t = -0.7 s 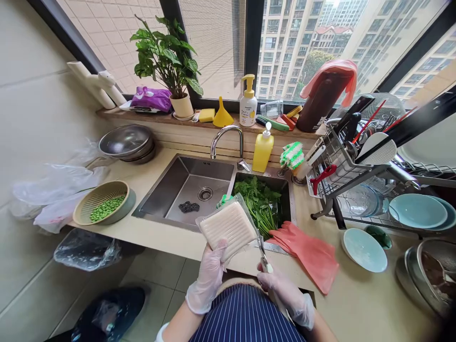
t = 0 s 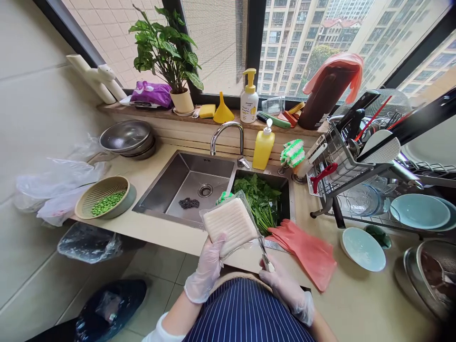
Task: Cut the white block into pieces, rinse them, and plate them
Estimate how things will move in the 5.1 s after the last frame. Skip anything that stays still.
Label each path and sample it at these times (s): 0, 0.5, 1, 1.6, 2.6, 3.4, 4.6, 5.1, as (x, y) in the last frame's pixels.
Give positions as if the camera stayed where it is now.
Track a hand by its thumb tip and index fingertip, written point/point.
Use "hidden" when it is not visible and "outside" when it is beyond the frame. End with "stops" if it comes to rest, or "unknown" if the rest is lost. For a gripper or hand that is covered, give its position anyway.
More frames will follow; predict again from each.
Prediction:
white block in clear plastic wrapper: (229, 226) (229, 228) (229, 226) (231, 230) (240, 237) (244, 244) (272, 257) (300, 264)
left hand: (226, 231)/(223, 221) (218, 230)/(221, 225) (220, 231)/(221, 224) (222, 232)/(224, 226) (232, 237)/(234, 231) (235, 243)/(239, 235) (265, 251)/(267, 243) (298, 254)/(299, 254)

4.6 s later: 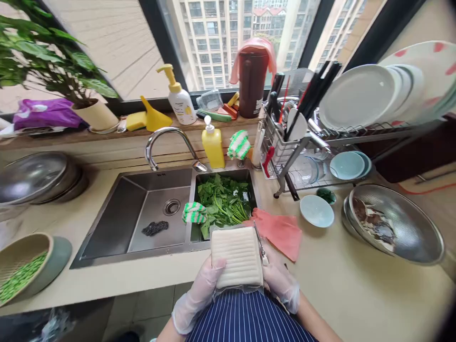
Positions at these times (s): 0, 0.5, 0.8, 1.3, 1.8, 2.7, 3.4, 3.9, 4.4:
white block in clear plastic wrapper: (237, 256) (267, 249) (272, 252) (262, 251) (259, 259) (252, 260) (246, 243) (251, 247) (254, 249)
left hand: (226, 256)/(232, 243) (262, 242)/(266, 239) (267, 245)/(270, 242) (253, 245)/(260, 242) (247, 255)/(252, 245) (245, 248)/(246, 244) (232, 229)/(241, 229) unknown

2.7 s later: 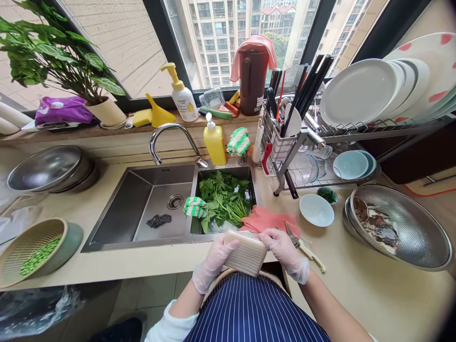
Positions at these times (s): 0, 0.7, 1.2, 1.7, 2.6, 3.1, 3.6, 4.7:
white block in clear plastic wrapper: (244, 253) (240, 236) (245, 240) (248, 243) (248, 247) (250, 246) (249, 246) (248, 239)
white-handled kitchen scissors: (300, 245) (300, 245) (300, 245) (300, 245) (300, 245) (296, 248) (294, 249) (307, 286)
left hand: (239, 241)/(240, 238) (228, 222)/(237, 224) unknown
right hand: (258, 235)/(261, 245) (261, 235)/(248, 239) (255, 243)/(256, 252) (260, 234)/(261, 241) (276, 232)/(274, 231) (299, 266)/(306, 248) (305, 269)/(295, 248) (324, 321)/(313, 313)

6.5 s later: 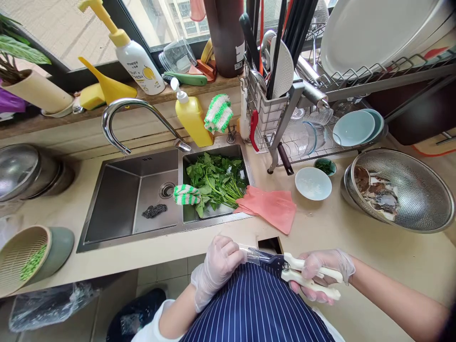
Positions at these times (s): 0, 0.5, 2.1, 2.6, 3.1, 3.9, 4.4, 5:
white block in clear plastic wrapper: (241, 251) (238, 248) (241, 241) (230, 240) (235, 232) (223, 243) (224, 229) (227, 228)
white-handled kitchen scissors: (289, 267) (283, 265) (309, 241) (310, 244) stops
left hand: (243, 253)/(244, 259) (240, 253)/(243, 259) (227, 228)/(229, 237) (203, 216)/(204, 227) (202, 214)/(204, 214) (210, 210)/(223, 214) (196, 206)/(205, 209) (223, 232)/(233, 217)
right hand: (309, 277)/(297, 292) (301, 277)/(291, 288) (311, 253)/(317, 239) (237, 246)/(237, 244) (236, 235)/(235, 228) (223, 226)/(222, 236) (240, 229)/(234, 233) (253, 229)/(244, 227)

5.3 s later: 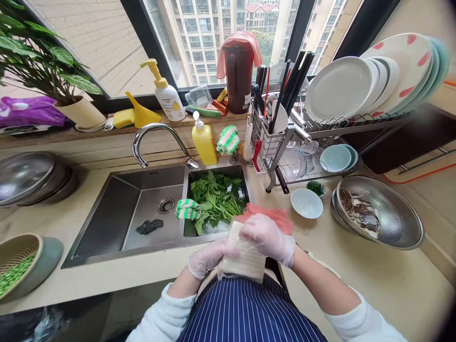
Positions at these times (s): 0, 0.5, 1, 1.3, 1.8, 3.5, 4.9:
white block in clear plastic wrapper: (244, 254) (241, 240) (241, 228) (239, 226) (217, 234) hidden (166, 341)
left hand: (237, 253)/(245, 231) (214, 218)/(240, 223) (239, 244)/(235, 216) (234, 247)/(231, 217) (213, 250)/(209, 227) unknown
right hand: (245, 233)/(242, 242) (250, 219)/(244, 219) (257, 213)/(255, 220) (258, 203)/(258, 213) (267, 228)/(268, 223) unknown

